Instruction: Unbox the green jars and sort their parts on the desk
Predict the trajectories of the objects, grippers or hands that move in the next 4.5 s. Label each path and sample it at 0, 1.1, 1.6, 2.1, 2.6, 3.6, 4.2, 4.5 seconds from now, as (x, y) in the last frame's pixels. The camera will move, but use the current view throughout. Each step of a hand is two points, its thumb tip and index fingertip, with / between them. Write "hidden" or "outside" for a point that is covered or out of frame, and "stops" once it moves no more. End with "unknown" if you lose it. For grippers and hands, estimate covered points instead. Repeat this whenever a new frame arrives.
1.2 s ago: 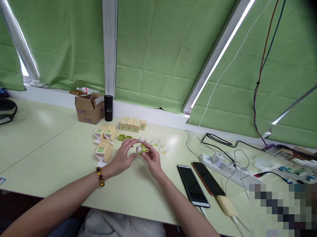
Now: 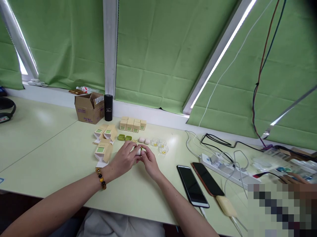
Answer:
green square jar base: (142, 151) (141, 149) (141, 150) (146, 145) (141, 151) (136, 159) stops
white rounded jar insert: (139, 151) (138, 149) (137, 149) (131, 140) (129, 140) (138, 142) hidden hidden
left hand: (137, 154)/(143, 148) (136, 152)/(142, 147) (136, 151)/(140, 146) (129, 139)/(131, 135) (129, 139)/(131, 138) (140, 143)/(141, 140) (149, 146)/(148, 145) (150, 147)/(149, 147)
right hand: (141, 150)/(138, 146) (140, 152)/(138, 143) (139, 154)/(138, 145) (146, 150)/(149, 141) (143, 157)/(142, 148) (139, 167)/(138, 153) (140, 168)/(144, 163) (140, 167)/(144, 163)

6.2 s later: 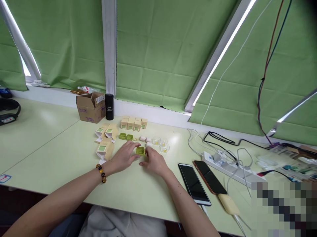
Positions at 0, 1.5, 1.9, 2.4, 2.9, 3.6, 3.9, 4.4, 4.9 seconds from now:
left hand: (140, 156)/(142, 147) (138, 150)/(140, 148) (138, 150)/(140, 149) (138, 150)/(139, 152) (140, 153)/(141, 140) (139, 154)/(141, 148) stops
right hand: (142, 163)/(145, 155) (141, 155)/(143, 146) (141, 155)/(143, 146) (140, 156)/(141, 147) (143, 155)/(140, 145) (145, 152)/(141, 150) (144, 153)/(139, 152) (145, 152)/(140, 152) (146, 152)/(142, 153)

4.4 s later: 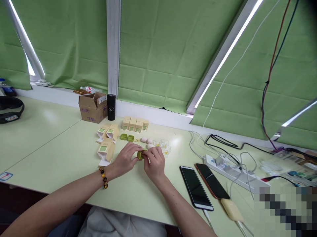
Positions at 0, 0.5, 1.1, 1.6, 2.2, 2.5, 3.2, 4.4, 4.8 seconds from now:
green square jar base: (141, 155) (142, 153) (142, 152) (131, 137) (128, 135) (130, 137) (128, 135) (131, 144) (130, 144)
small yellow jar clip: hidden hidden hidden (146, 148) (138, 144) stops
left hand: (139, 155)/(144, 151) (139, 154)/(143, 149) (139, 153)/(142, 148) (132, 142)/(129, 132) (129, 137)/(127, 136) (129, 136)/(128, 139) (127, 136)/(126, 140) (124, 147)/(127, 151) (123, 147)/(127, 149)
right hand: (146, 153)/(142, 154) (147, 154)/(143, 155) (147, 155)/(143, 155) (149, 149)/(146, 151) (142, 145)/(139, 145) (143, 146)/(140, 145) (136, 161)/(134, 162) (135, 158)/(135, 150) (134, 158)/(134, 149)

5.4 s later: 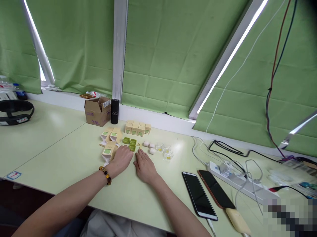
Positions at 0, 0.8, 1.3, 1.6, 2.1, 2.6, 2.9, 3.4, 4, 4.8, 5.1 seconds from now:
small tan carton with green label: (148, 129) (148, 129) (148, 129) (148, 129) (148, 132) (144, 148) (144, 158) (142, 157) (141, 157) (142, 157) (143, 154)
left hand: (127, 155)/(128, 158) (139, 161)/(136, 165) (140, 162)/(136, 166) (141, 162)/(137, 166) (140, 160)/(138, 164) (141, 153)/(138, 141) (145, 163)/(144, 150) (143, 164)/(142, 151) (137, 159)/(139, 146) (140, 160)/(140, 147) (142, 156)/(139, 144)
right hand: (136, 162)/(136, 154) (155, 137)/(152, 133) (154, 133)/(153, 127) (151, 131)/(152, 123) (151, 130)/(152, 127) (150, 142)/(153, 139) (149, 152)/(151, 150) (144, 159)/(149, 150) (153, 160)/(153, 150) (151, 167)/(150, 152) (150, 166)/(150, 150)

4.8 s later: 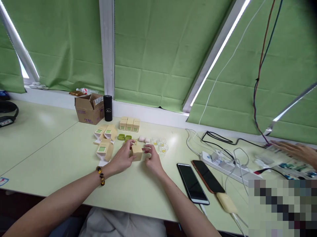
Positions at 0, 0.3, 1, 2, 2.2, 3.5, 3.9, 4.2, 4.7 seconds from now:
small tan carton with green label: (137, 153) (138, 150) (140, 150) (141, 151) (141, 151) (141, 152) (145, 151) (147, 150) (153, 144)
green jar with clear lid: hidden hidden hidden hidden hidden hidden (135, 147) (130, 147) (133, 153)
left hand: (136, 155)/(135, 143) (137, 151)/(133, 140) (141, 153)/(136, 142) (129, 144)/(133, 138) (126, 146)/(138, 145) (136, 149)/(135, 153) (132, 142)/(131, 145) (129, 139)/(127, 142) (134, 146)/(133, 149)
right hand: (147, 162)/(145, 147) (146, 160)/(145, 146) (139, 158)/(143, 145) (142, 158)/(143, 147) (142, 158)/(144, 147) (144, 158)/(141, 148) (146, 156)/(145, 145) (148, 155)/(148, 144) (151, 149)/(157, 141)

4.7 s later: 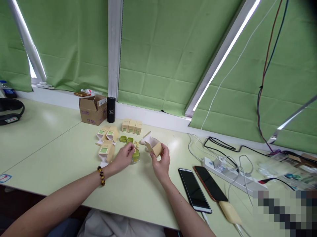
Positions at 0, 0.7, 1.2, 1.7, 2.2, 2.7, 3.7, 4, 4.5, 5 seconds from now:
small tan carton with green label: (155, 147) (153, 145) (145, 148) (146, 148) (144, 149) (145, 148) (146, 147) (146, 148) (147, 151) (143, 162)
green jar with clear lid: (135, 155) (137, 164) (137, 164) (137, 164) (137, 164) (137, 164) (137, 164) (137, 164) (137, 164) hidden
left hand: (136, 149)/(135, 152) (138, 155)/(140, 147) (141, 155)/(141, 143) (140, 156)/(141, 142) (139, 154)/(140, 143) (140, 156)/(142, 143) (141, 155)/(140, 143) (139, 153)/(140, 144) (140, 152)/(140, 148) (133, 153)/(137, 154)
right hand: (152, 152)/(159, 144) (153, 150)/(155, 143) (149, 153)/(147, 145) (148, 154)/(147, 145) (144, 154)/(146, 146) (147, 152)/(147, 145) (149, 150)/(147, 147) (150, 149)/(148, 147) (150, 152)/(148, 151) (148, 160)/(149, 153)

